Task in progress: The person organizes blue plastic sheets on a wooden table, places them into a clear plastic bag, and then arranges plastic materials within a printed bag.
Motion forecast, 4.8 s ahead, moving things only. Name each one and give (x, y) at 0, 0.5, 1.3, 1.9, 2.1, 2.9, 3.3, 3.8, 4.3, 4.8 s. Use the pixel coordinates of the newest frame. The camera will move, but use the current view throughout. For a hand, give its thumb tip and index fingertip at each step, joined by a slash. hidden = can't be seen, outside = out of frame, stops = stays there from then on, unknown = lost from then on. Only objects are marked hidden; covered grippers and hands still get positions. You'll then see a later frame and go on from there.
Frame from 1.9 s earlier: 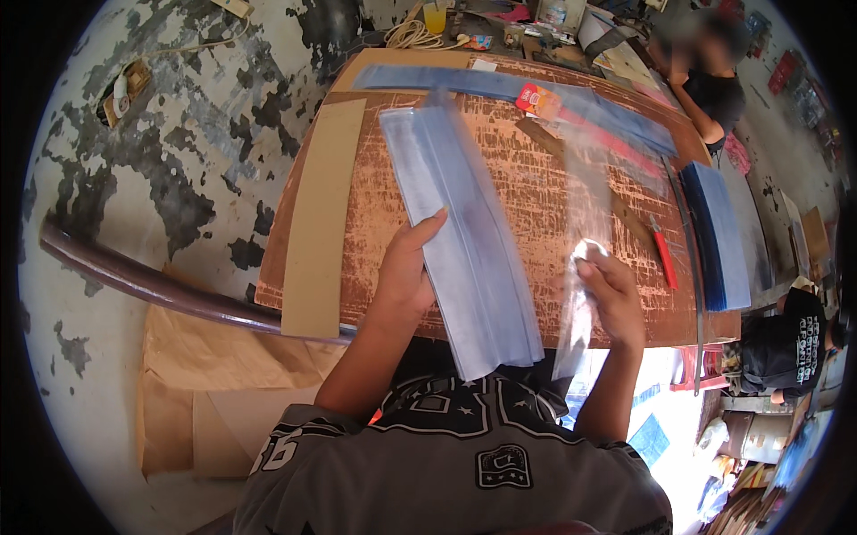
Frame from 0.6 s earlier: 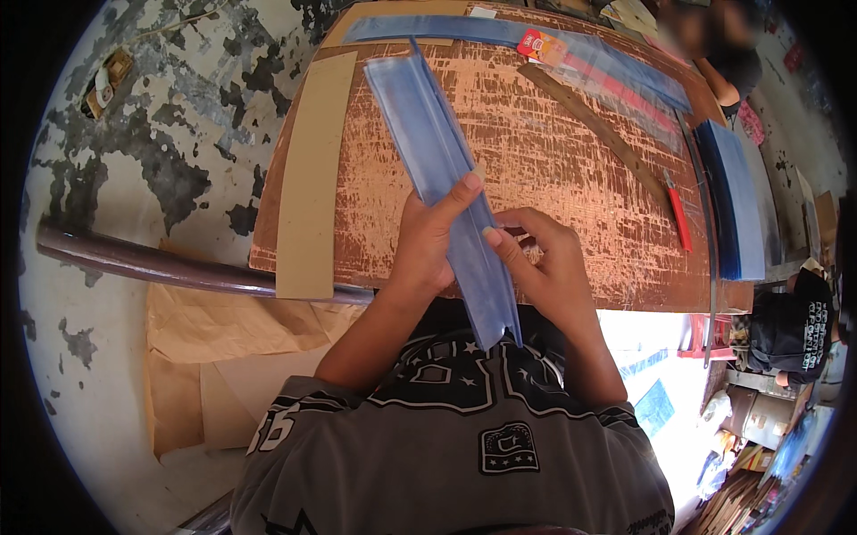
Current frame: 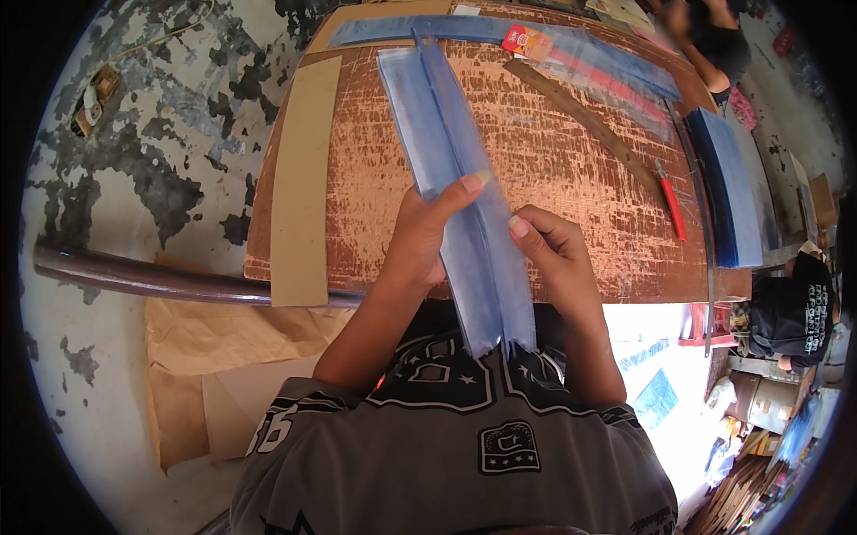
stack of translucent blue plastic strips: (462, 198) (480, 207) (485, 213) (477, 209) (482, 207) (510, 197) (516, 194) (507, 203) (494, 203) (480, 205)
left hand: (474, 180)/(473, 156) (466, 176)/(488, 169) (435, 162)/(474, 162) (482, 202)/(482, 182) (483, 204)/(485, 185) (468, 192)/(497, 187) (471, 193)/(504, 191) (495, 207)/(497, 193) (483, 218)/(490, 187) (448, 220)/(472, 188)
right hand: (513, 224)/(502, 234) (539, 215)/(514, 233) (546, 213)/(526, 223) (527, 221)/(521, 203) (510, 237)/(511, 210) (551, 224)/(547, 202) (544, 214)/(533, 194) (533, 225)/(527, 204) (523, 233)/(519, 211) (549, 216)/(551, 191)

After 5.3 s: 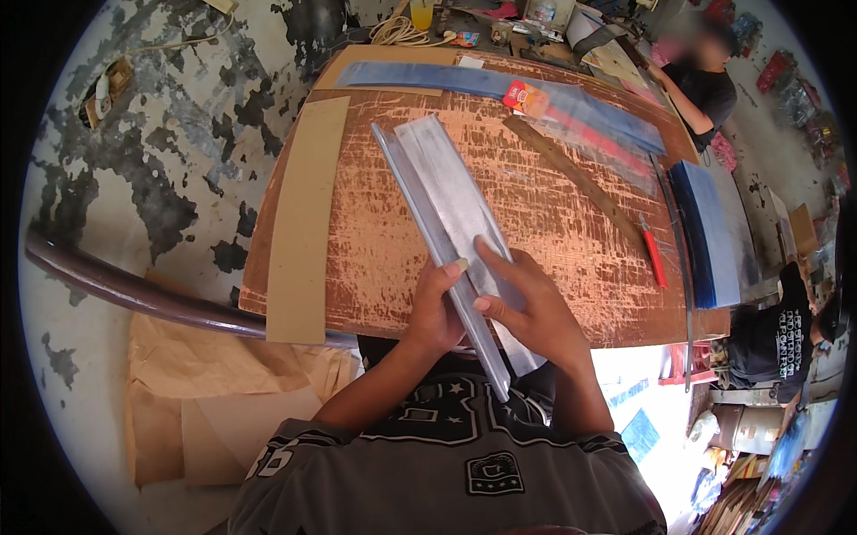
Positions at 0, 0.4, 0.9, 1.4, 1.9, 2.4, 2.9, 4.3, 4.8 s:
stack of translucent blue plastic strips: (458, 247) (475, 239) (474, 233) (504, 198) (495, 210) (492, 205) (491, 189) stops
left hand: (453, 267)/(475, 240) (490, 260)/(482, 226) (490, 253)/(481, 223) (402, 204)/(367, 163) (418, 216)/(411, 196) (407, 214)/(395, 187) (391, 193)/(381, 187) (388, 176)/(389, 175) (397, 181)/(379, 182)
right hand: (480, 300)/(484, 249) (509, 280)/(517, 240) (503, 301)/(511, 249) (543, 217)/(531, 190) (573, 223)/(577, 194) (576, 219)/(583, 193) (578, 208)/(585, 193) (595, 208)/(599, 201) (589, 208)/(591, 203)

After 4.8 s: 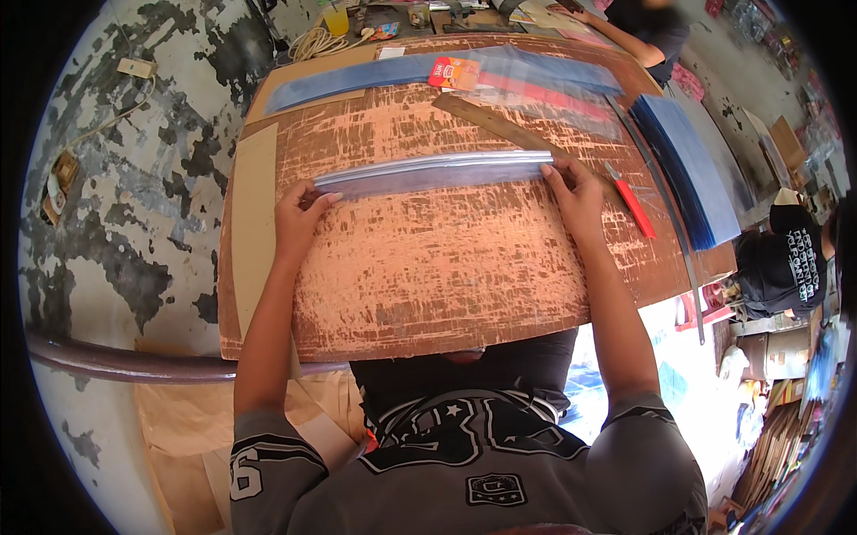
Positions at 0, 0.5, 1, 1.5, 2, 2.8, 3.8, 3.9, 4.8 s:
left hand: (335, 196)/(318, 201) (333, 193)/(321, 196) (322, 191)/(319, 198) (325, 191)/(317, 199) (337, 191)/(319, 200) (346, 195)/(326, 169) (350, 199)/(336, 169) (350, 198)/(336, 169) (341, 189)/(333, 158)
right hand: (546, 170)/(548, 164) (545, 167)/(548, 164) (548, 169)/(551, 167) (551, 169)/(555, 168) (545, 170)/(552, 164) (546, 170)/(555, 157) (528, 178)/(540, 153) (527, 178)/(540, 153) (508, 169)/(521, 146)

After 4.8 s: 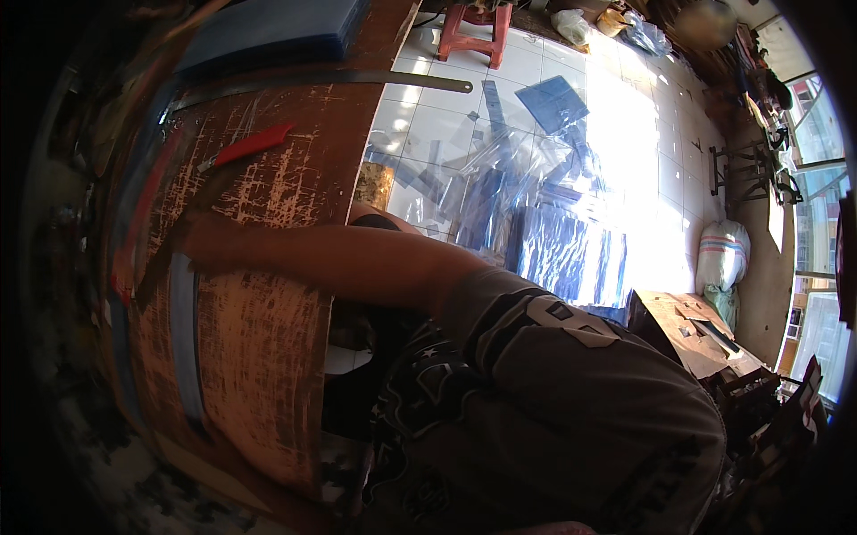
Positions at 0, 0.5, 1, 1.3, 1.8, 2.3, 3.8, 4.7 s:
left hand: (201, 416)/(178, 412) (199, 415)/(176, 409) (202, 420)/(177, 419) (198, 421)/(181, 425) (207, 420)/(187, 419) (208, 422)/(192, 427) (213, 415)/(189, 418) (216, 413)/(190, 415)
right hand: (195, 270)/(179, 247) (195, 268)/(185, 252) (194, 269)/(186, 260) (198, 273)/(180, 260) (196, 271)/(175, 258) (193, 275)/(170, 260) (198, 253)/(183, 240) (187, 269)/(172, 261)

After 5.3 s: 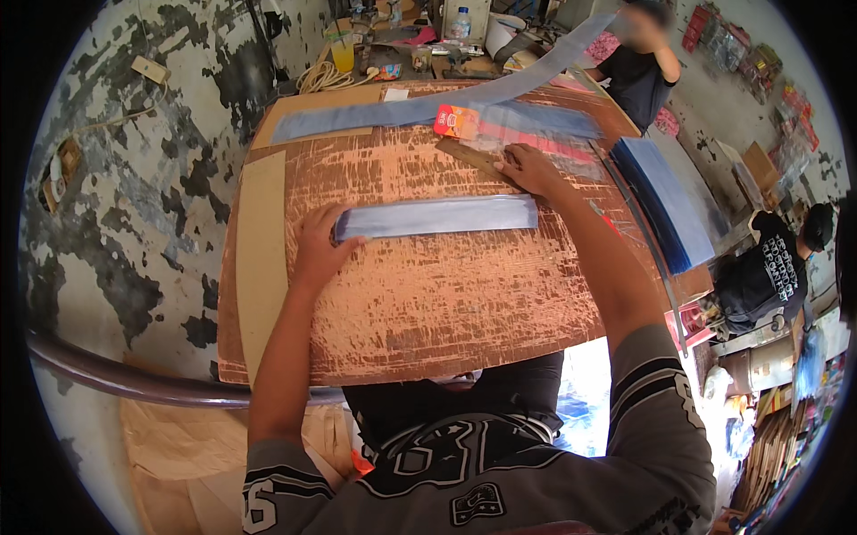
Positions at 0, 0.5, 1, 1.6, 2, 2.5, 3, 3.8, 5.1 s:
stack of translucent blue plastic strips: (437, 215) (438, 216) (427, 216) (419, 212) (419, 213) (421, 213) stops
left hand: (363, 240)/(346, 207) (362, 240)/(348, 207) (359, 235)/(345, 205) (346, 234)/(337, 206) (352, 230)/(339, 206) (348, 229)/(338, 206) (349, 231)/(338, 205) (355, 233)/(346, 205) (349, 223)/(349, 211)
right hand: (499, 165)/(508, 148) (522, 176)/(532, 169) (488, 231)/(488, 194) (484, 225)/(488, 195) (486, 220)/(487, 198) (488, 212)/(487, 197) (485, 218)/(488, 201) (492, 223)/(493, 205) (501, 202)/(496, 196)

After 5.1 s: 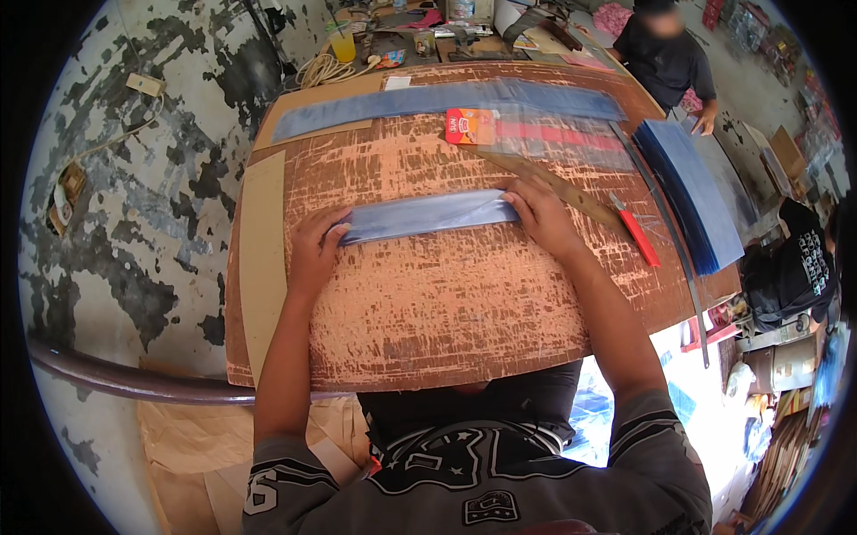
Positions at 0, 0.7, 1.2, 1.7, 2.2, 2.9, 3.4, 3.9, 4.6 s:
left hand: (345, 225)/(346, 212) (353, 234)/(347, 212) (357, 238)/(347, 209) (359, 241)/(344, 207) (348, 232)/(334, 206) (345, 225)/(326, 202) (361, 243)/(344, 207) (363, 247)/(343, 212) (359, 245)/(340, 221)
right hand: (509, 196)/(504, 189) (508, 201)/(513, 200) (506, 203)/(511, 186) (498, 218)/(505, 183) (501, 209)/(510, 182) (529, 188)/(540, 177) (529, 185)/(535, 177) (523, 186)/(527, 163) (499, 220)/(504, 183)

